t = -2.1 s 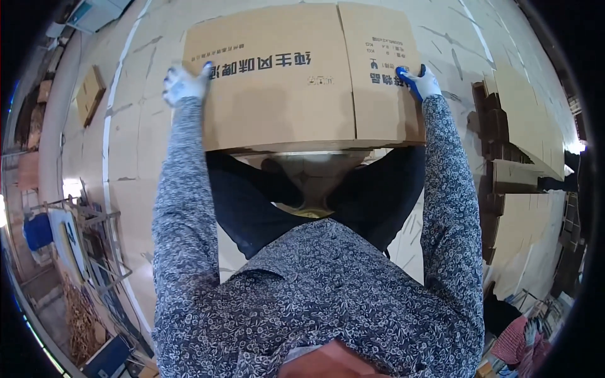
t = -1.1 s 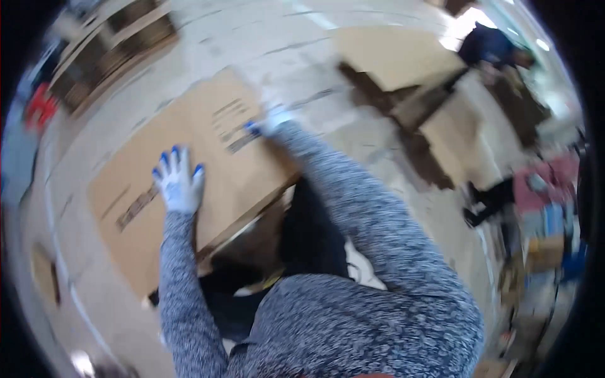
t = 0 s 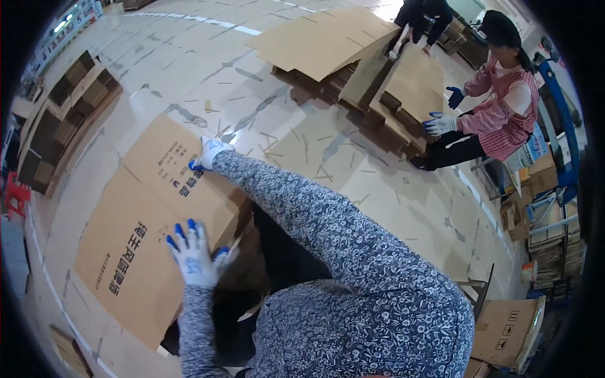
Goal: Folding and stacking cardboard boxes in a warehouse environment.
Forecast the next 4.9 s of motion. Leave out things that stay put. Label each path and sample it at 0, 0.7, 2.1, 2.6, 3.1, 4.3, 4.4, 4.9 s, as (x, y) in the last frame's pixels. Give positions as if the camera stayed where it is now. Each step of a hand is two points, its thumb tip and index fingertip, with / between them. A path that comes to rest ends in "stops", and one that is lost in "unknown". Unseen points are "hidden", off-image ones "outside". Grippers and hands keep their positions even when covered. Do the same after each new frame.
printed flat cardboard box: (326, 40) (326, 40) (326, 40) (326, 40) (326, 40) (321, 44) (326, 43) (314, 57)
left hand: (218, 250)/(194, 222) (153, 369)/(144, 365) (158, 347)/(152, 341) (157, 349)/(152, 343) (122, 275)/(102, 260) (168, 219)/(152, 197) (171, 216)/(154, 195) (170, 220)/(152, 199)
right hand: (190, 167)/(206, 141) (237, 154)/(232, 137) (249, 208)/(251, 191) (249, 208)/(247, 193) (249, 208)/(247, 193) (315, 98)/(317, 80) (320, 92)/(320, 80) (396, 30)/(401, 17)

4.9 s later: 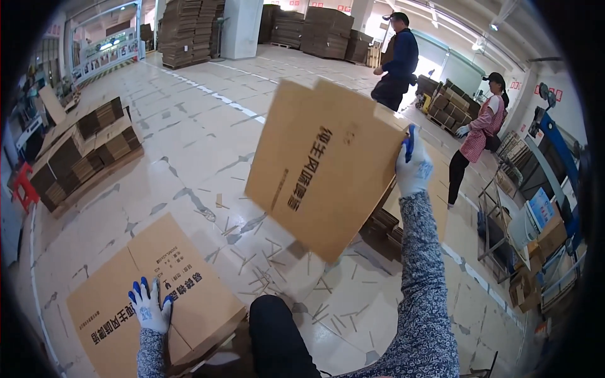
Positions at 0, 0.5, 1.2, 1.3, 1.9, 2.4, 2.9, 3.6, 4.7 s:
printed flat cardboard box: (326, 165) (326, 188) (188, 254) (179, 261) (159, 292) (171, 290) (206, 268) (193, 261) (178, 286)
left hand: (166, 303)/(152, 280) (169, 301)/(154, 279) (169, 288)/(150, 274) (168, 290)/(148, 277) (108, 329)/(104, 334) (118, 319)/(116, 333) (139, 296)/(116, 283) (170, 287)/(148, 273) (175, 284)/(150, 270)
right hand: (403, 145)/(409, 129) (367, 205)/(364, 209) (287, 256)/(267, 249) (270, 266)/(252, 260) (221, 286)/(221, 295) (217, 292)/(227, 321) (209, 310)/(221, 334) (318, 213)/(305, 213) (253, 295)/(223, 269)

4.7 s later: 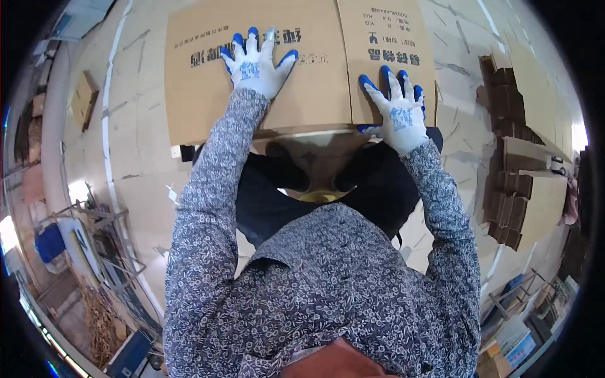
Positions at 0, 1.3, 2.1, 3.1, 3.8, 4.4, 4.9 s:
left hand: (292, 58)/(271, 30) (352, 50)/(345, 18) (359, 51)/(353, 21) (165, 60)/(164, 73) (342, 33)/(338, 6) (347, 50)/(343, 21) (270, 80)/(256, 49)
right hand: (369, 128)/(365, 79) (441, 97)/(438, 96) (457, 116)/(450, 112) unknown

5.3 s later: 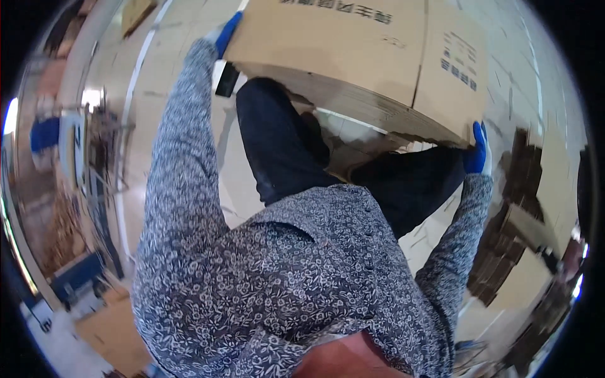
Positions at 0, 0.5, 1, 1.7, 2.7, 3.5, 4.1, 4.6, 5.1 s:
printed flat cardboard box: (369, 47) (385, 43) (385, 40) (385, 40) (385, 40) hidden hidden hidden hidden
printed flat cardboard box: (559, 178) (559, 178) (559, 178) (574, 159) (536, 173) (516, 88) (518, 97) (530, 133) (517, 116)
left hand: (237, 18)/(238, 22) outside (388, 48)/(402, 28) (381, 42)/(397, 22) (399, 52)/(405, 28) outside (409, 2)/outside (498, 68)/(500, 36) unknown
right hand: (472, 125)/(472, 114) (461, 121)/(471, 116) (515, 163)/(537, 175) (560, 182)/(572, 180) (535, 223)/(534, 212) (534, 162)/(516, 155) (520, 154)/(490, 169) (507, 155)/(467, 163) (547, 206)/(542, 191)

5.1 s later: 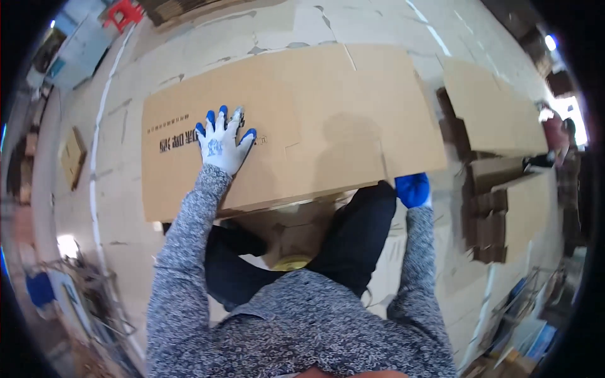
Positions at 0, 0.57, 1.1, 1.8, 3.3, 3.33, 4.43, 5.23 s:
printed flat cardboard box: (293, 128) (245, 136) (247, 134) (255, 158) (263, 123) (263, 123) (263, 123) hidden
printed flat cardboard box: (492, 109) (492, 109) (492, 109) (492, 109) (437, 122) (435, 121) (216, 128) (229, 132)
right hand: (414, 154)/(397, 147) (347, 134)/(351, 104) (314, 156)/(308, 111) (305, 152)/(298, 110) (470, 157)/(468, 162) (466, 157)/(461, 161) (336, 136)/(319, 133) (306, 161)/(293, 190)

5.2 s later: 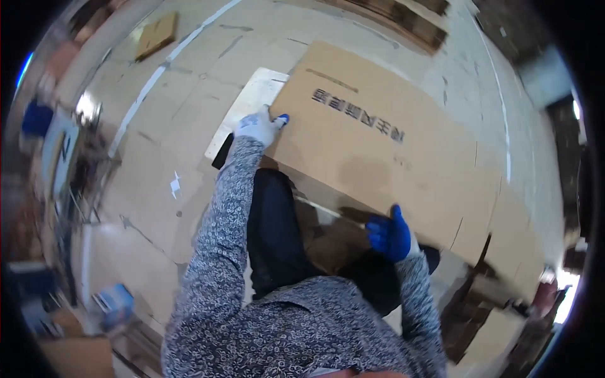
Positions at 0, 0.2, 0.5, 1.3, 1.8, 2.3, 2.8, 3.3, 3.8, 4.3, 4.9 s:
printed flat cardboard box: (383, 151) (408, 161) (413, 176) (396, 146) (382, 151) (390, 157) (389, 158) (414, 156) stops
printed flat cardboard box: (518, 246) (518, 246) (518, 246) (518, 246) (518, 246) (518, 246) (518, 246) (522, 243) (532, 235) (491, 233) (469, 165)
left hand: (285, 118)/(264, 113) (319, 114)/(311, 86) (385, 146)/(389, 120) (389, 144)/(390, 117) (390, 144)/(394, 115) (392, 148)/(396, 119) (425, 167)/(427, 146) (405, 152)/(414, 133) (401, 146)/(410, 127) (398, 145)/(408, 125) (439, 139)/(432, 112)
right hand: (397, 204)/(371, 216) (387, 197)/(359, 211) (383, 209)/(357, 215) (457, 186)/(466, 169) (421, 188)/(437, 161) (420, 182)/(435, 160) (425, 186)/(444, 162) (473, 252)/(491, 245) (550, 252)/(552, 260) (483, 272)/(480, 267) (490, 250)/(486, 234)

